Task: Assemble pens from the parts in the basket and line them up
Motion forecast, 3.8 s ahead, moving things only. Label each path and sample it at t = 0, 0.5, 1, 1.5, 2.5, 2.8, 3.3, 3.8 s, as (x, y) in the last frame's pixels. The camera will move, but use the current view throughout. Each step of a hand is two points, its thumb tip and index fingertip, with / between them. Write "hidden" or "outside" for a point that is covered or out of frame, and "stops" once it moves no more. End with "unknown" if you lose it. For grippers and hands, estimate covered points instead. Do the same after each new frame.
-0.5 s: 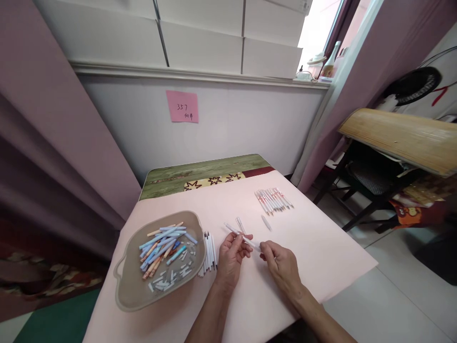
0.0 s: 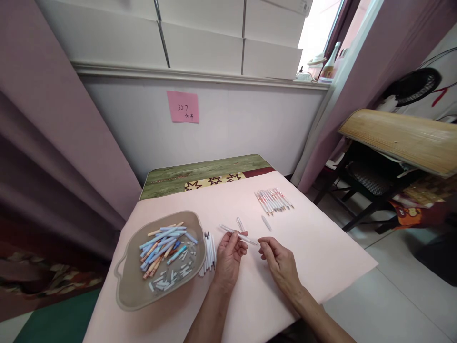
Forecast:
translucent lower pen barrel: (251, 241) (250, 245) (251, 247) (253, 245) (252, 244) (252, 245) (256, 245) (264, 255)
left hand: (239, 234)/(238, 234) (243, 236)/(243, 233) (243, 236)/(242, 237) (242, 237)/(241, 237) (243, 237)/(241, 235) (241, 237)/(239, 238) (247, 239)/(242, 237) (235, 234)/(230, 234)
right hand: (264, 243)/(259, 244) (254, 250)/(252, 251) (256, 243)/(254, 262) (254, 250)/(258, 249) (259, 242)/(255, 249) (256, 250)/(260, 253) (259, 250)/(262, 250) (269, 257)/(272, 262)

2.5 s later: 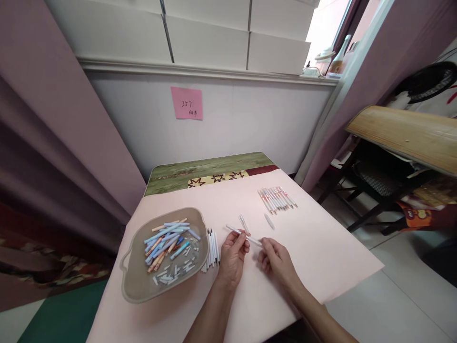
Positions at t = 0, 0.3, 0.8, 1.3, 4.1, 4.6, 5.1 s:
translucent white click pen (upper barrel): (235, 231) (234, 231) (235, 232) (225, 229) hidden hidden (233, 233)
translucent lower pen barrel: (255, 242) (255, 242) (259, 243) (267, 253) (268, 228) stops
white ink refill: hidden hidden hidden (239, 236) (270, 235) stops
left hand: (246, 235)/(244, 233) (244, 234)/(241, 235) (250, 237)/(245, 235) (238, 231)/(233, 231) unknown
right hand: (262, 240)/(258, 247) (259, 248)/(263, 251) (262, 247)/(265, 248) (272, 255)/(275, 260) (181, 251)/(183, 253) (182, 251)/(183, 249) (239, 238)/(240, 248)

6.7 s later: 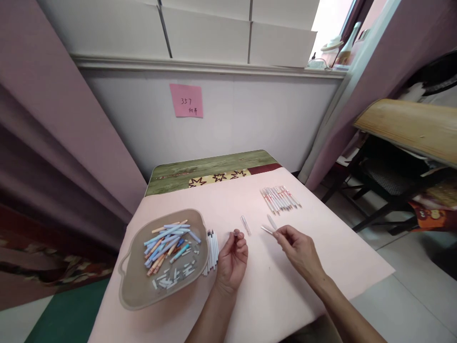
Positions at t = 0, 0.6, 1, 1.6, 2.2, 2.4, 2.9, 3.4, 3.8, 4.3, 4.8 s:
translucent white click pen (upper barrel): (233, 234) (232, 229) (235, 233) (235, 232) (240, 233) (242, 234) (243, 235) (233, 233) (235, 231) (230, 232) (235, 233)
translucent lower pen barrel: (268, 229) (268, 229) (268, 229) (268, 229) (268, 229) (268, 229) (268, 229) (268, 229) (271, 230) (281, 239) (277, 245)
white ink refill: (270, 232) (270, 232) (272, 237) (260, 243) (258, 243) (255, 242) (255, 241) (247, 234) (249, 235) (247, 234) (252, 237)
left hand: (237, 235)/(239, 234) (238, 234)/(240, 231) (237, 235)/(241, 234) (239, 234)/(243, 233) (250, 237)/(253, 239) (254, 240)/(255, 240) (258, 242)/(259, 242) (241, 234)/(242, 231) (244, 234)/(244, 232) (243, 233)/(242, 231) (247, 236)/(249, 234)
right hand: (276, 234)/(278, 243) (286, 241)/(285, 245) (284, 239)/(283, 243) (274, 249)/(271, 253) (274, 250)/(269, 250) (270, 250)/(266, 249) (270, 249)/(268, 245) (287, 235)/(288, 239) (277, 231)/(275, 232) (288, 244)/(284, 242) (283, 248)/(278, 246)

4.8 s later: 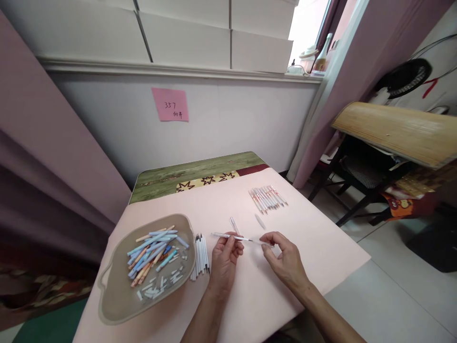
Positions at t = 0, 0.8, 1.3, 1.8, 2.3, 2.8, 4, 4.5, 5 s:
translucent white click pen (upper barrel): (222, 235) (226, 235) (228, 236) (228, 236) (229, 236) (230, 236) (234, 236) (238, 225) (280, 189)
translucent lower pen barrel: (263, 244) (249, 242) (250, 243) (253, 244) (253, 245) (250, 247) (249, 249) (252, 242) (288, 198)
left hand: (234, 237)/(235, 236) (239, 240)/(241, 237) (240, 240)/(242, 240) (242, 242)/(244, 240) (242, 241)/(244, 240) (242, 241)/(245, 241) (244, 241)/(246, 242) (244, 241)/(245, 244) (242, 240)/(240, 244)
right hand: (267, 246)/(264, 245) (260, 248)/(259, 249) (260, 247)/(259, 246) (263, 243)/(260, 252) (256, 251)/(259, 244) (257, 251)/(261, 259) (256, 252)/(259, 263) (261, 248)/(260, 251) (290, 196)/(290, 198)

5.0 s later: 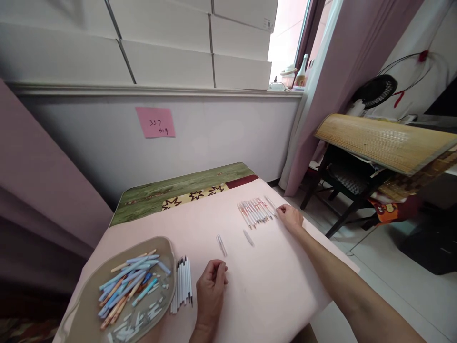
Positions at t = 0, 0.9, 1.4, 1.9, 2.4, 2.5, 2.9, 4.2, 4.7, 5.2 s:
translucent upper pen barrel with clip: (222, 245) (222, 245) (222, 245) (222, 245) (222, 245) (222, 245) hidden (231, 249) (226, 261) (225, 258)
white ink refill: hidden (188, 283) (189, 283) (195, 276) (215, 269) stops
white ink refill: hidden (186, 283) (186, 283) (190, 275) (201, 257) stops
left hand: (226, 265)/(226, 269) (203, 340)/(211, 320) outside (95, 337)/(101, 321) (214, 324)/(221, 322) (210, 326)/(215, 328) (213, 333)/(216, 339) (142, 287)/(149, 288) (136, 301)/(144, 300) (146, 300)/(153, 296)
right hand: (279, 210)/(279, 212) (244, 247)/(244, 246) (193, 305)/(197, 299) (213, 284)/(214, 289) (233, 268)/(234, 272) (240, 256)/(240, 261) (202, 261)/(204, 259) (228, 250)/(231, 255) (222, 260)/(225, 263) (224, 255)/(226, 252)

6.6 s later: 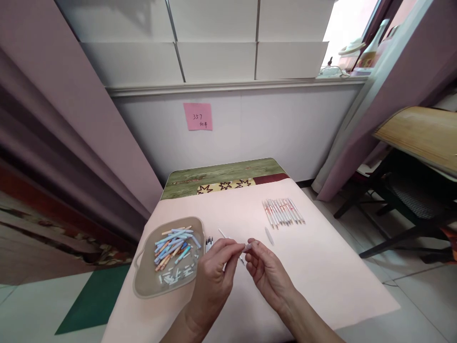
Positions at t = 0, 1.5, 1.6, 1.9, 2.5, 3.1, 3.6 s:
translucent upper pen barrel with clip: (246, 248) (252, 270) (251, 279) (237, 291) (227, 256) (226, 247) (225, 250)
white ink refill: (236, 251) (236, 251) (236, 251) (236, 251) (241, 241) (248, 255) (250, 259)
left hand: (239, 254)/(249, 248) (252, 266)/(264, 279) (253, 275)/(257, 280) (240, 283)/(244, 287) (227, 252)/(228, 253) (226, 245)/(226, 245) (229, 248)/(229, 249)
right hand: (253, 242)/(250, 240) (256, 249)/(251, 262) (248, 258)/(247, 272) (240, 265)/(240, 275) (250, 252)/(250, 255) (264, 267)/(263, 269) (266, 266)/(266, 271)

